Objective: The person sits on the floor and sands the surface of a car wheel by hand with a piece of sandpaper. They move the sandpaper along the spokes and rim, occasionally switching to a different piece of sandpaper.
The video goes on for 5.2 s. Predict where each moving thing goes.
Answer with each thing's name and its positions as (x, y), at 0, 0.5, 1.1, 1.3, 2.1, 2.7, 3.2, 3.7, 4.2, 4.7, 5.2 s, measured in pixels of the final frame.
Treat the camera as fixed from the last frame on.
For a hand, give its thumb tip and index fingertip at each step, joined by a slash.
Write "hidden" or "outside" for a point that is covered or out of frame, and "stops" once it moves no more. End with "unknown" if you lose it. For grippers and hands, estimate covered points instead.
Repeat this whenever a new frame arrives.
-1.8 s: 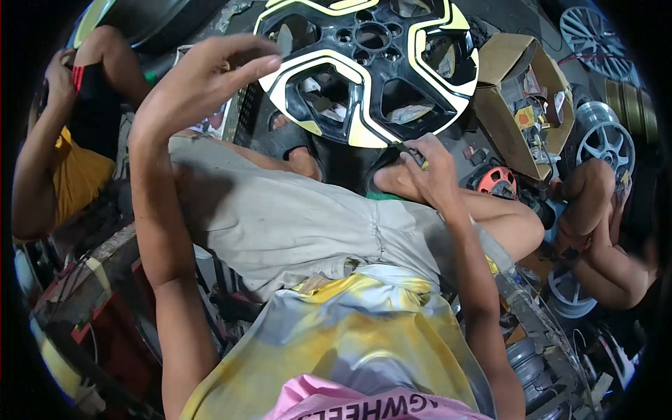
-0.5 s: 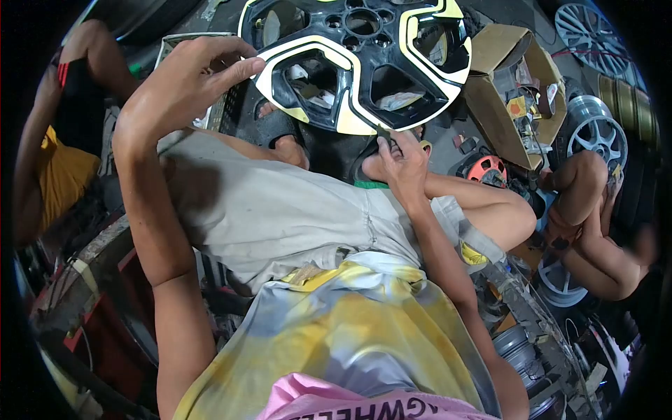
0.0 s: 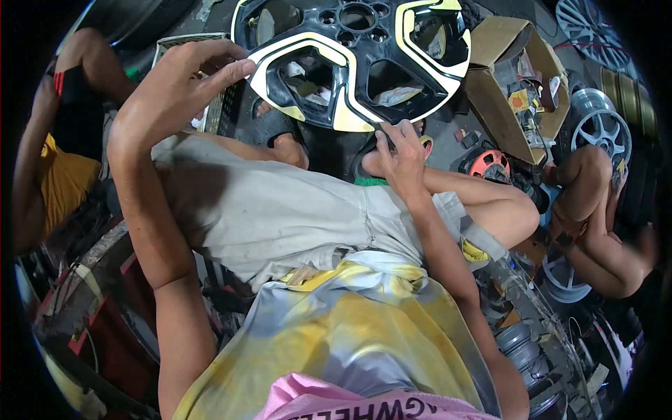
folded gray sandpaper: (385, 136) (394, 159) (374, 127) (361, 119) (357, 115) (407, 139) (425, 130) (419, 129) (414, 131) (391, 131) (364, 117)
left hand: (251, 69)/(242, 55) (250, 67)/(240, 56) (246, 69)/(238, 58) (246, 68)/(240, 55) (237, 72)/(233, 58) (247, 71)/(238, 60) stops
right hand: (383, 140)/(384, 128) (388, 156)/(387, 146) (379, 138)/(373, 123) (368, 129)/(361, 115) (356, 117)/(360, 109) (396, 136)/(408, 120) (417, 121)/(416, 117) (408, 121)/(406, 119) (401, 125)/(398, 123) (383, 135)/(387, 125) (360, 121)/(363, 111)

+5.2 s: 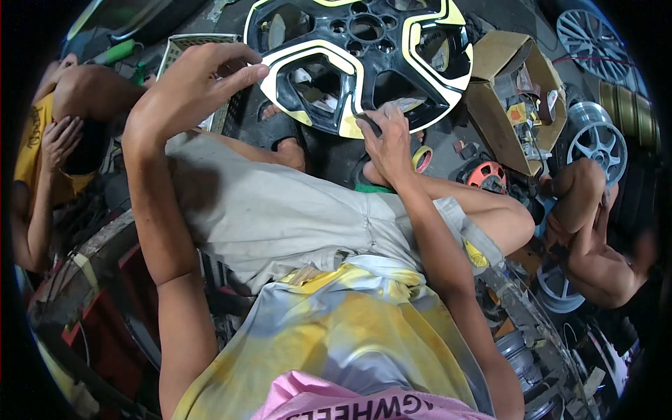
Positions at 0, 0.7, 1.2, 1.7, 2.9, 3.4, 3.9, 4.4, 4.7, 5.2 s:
folded gray sandpaper: (370, 125) (369, 122) (359, 98) (363, 93) (358, 102) (347, 81) (347, 83) (351, 118) (350, 109) (381, 96)
left hand: (264, 72)/(252, 62) (259, 74)/(248, 62) (265, 79)/(255, 68) (271, 78)/(258, 67) (255, 82)/(244, 69) (259, 85)/(249, 63) (261, 79)/(248, 66) (265, 83)/(255, 70) (269, 81)/(259, 71) (264, 85)/(254, 74)
right hand: (366, 128)/(369, 119) (364, 126)/(366, 118) (351, 105)/(361, 103) (356, 95)/(366, 83) (352, 106)/(355, 89) (349, 101)/(353, 96) (349, 102)/(351, 98) (356, 131)/(355, 113) (350, 121)/(354, 114) (376, 103)/(379, 100)

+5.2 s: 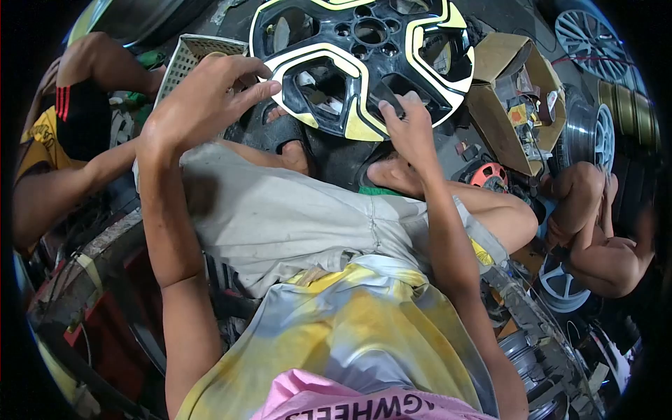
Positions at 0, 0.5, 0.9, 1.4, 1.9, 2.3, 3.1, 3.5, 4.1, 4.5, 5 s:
folded gray sandpaper: (386, 99) (377, 125) (394, 111) (381, 136) (402, 136) (403, 121) (406, 148) (387, 133) (367, 116) (368, 110) (366, 98)
left hand: (274, 86)/(264, 76) (360, 124)/(348, 110) (378, 119)/(367, 116) (373, 118)/(366, 117) (391, 121)/(387, 125) (395, 118)/(396, 104) (270, 12)/(251, 20) (278, 10)/(261, 26) (263, 21)/(261, 18) (262, 11)/(255, 32) (264, 13)/(258, 33)
right hand: (382, 105)/(384, 102) (375, 137)/(369, 133) (400, 123)/(390, 111) (404, 131)/(399, 128) (409, 138)/(379, 111) (395, 136)/(399, 107) (402, 148)/(402, 140) (380, 132)/(379, 125) (358, 123)/(364, 116) (357, 107)/(366, 109) (354, 101)/(368, 101)

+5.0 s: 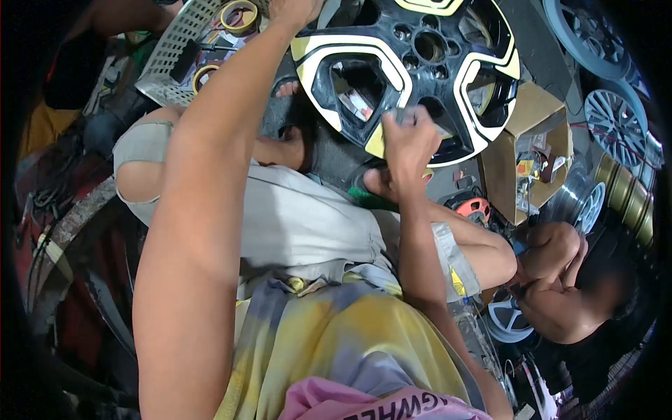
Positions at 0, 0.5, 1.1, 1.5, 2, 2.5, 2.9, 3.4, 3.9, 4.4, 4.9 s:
folded gray sandpaper: (402, 118) (404, 111) (409, 109) (398, 106) (379, 106) (381, 104) (419, 104) (409, 102) (411, 100) (413, 95) (415, 93)
right hand: (389, 116)/(402, 120) (400, 109)/(406, 103) (398, 111)/(404, 102) (397, 117)/(390, 106) (385, 128)/(373, 122) (394, 125)/(381, 117) (414, 101)/(418, 105) (406, 96)/(411, 101) (400, 94)/(412, 97) stops

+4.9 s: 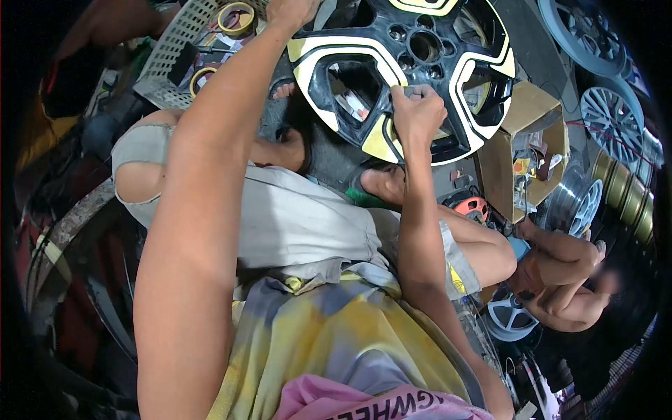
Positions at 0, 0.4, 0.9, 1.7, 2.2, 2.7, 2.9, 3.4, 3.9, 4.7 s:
folded gray sandpaper: (411, 92) (395, 102) (405, 82) (378, 51) (351, 42) (297, 61) (314, 57) (439, 115) (441, 123) (416, 96)
right hand: (395, 91)/(406, 99) (389, 97)/(395, 104) (402, 80)/(406, 76) (377, 53)/(382, 43) (353, 50)/(339, 40) (314, 67)/(297, 61) (325, 66)/(316, 57) (431, 108)/(438, 110) (439, 110)/(428, 110) (406, 90)/(411, 87)

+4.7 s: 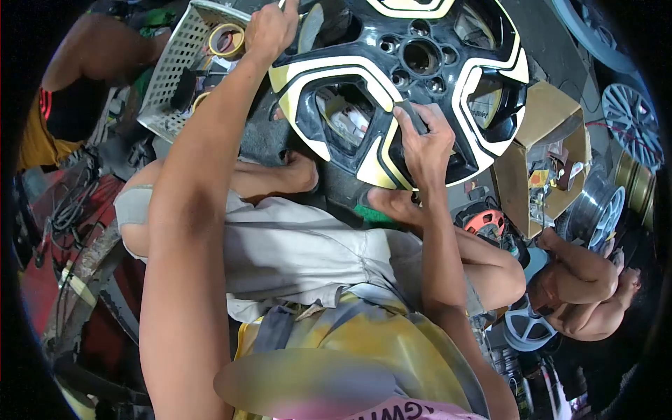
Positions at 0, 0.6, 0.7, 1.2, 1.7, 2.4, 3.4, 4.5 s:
folded gray sandpaper: (412, 117) (400, 96) (408, 108) (392, 84) (385, 79) (375, 69) (289, 85) (410, 108)
right hand: (400, 112)/(406, 107) (392, 96)/(397, 89) (395, 102)/(399, 95) (384, 86)/(388, 80) (382, 84)/(385, 75) (372, 77)/(377, 68) (303, 87)/(290, 77) (397, 109)/(407, 118)

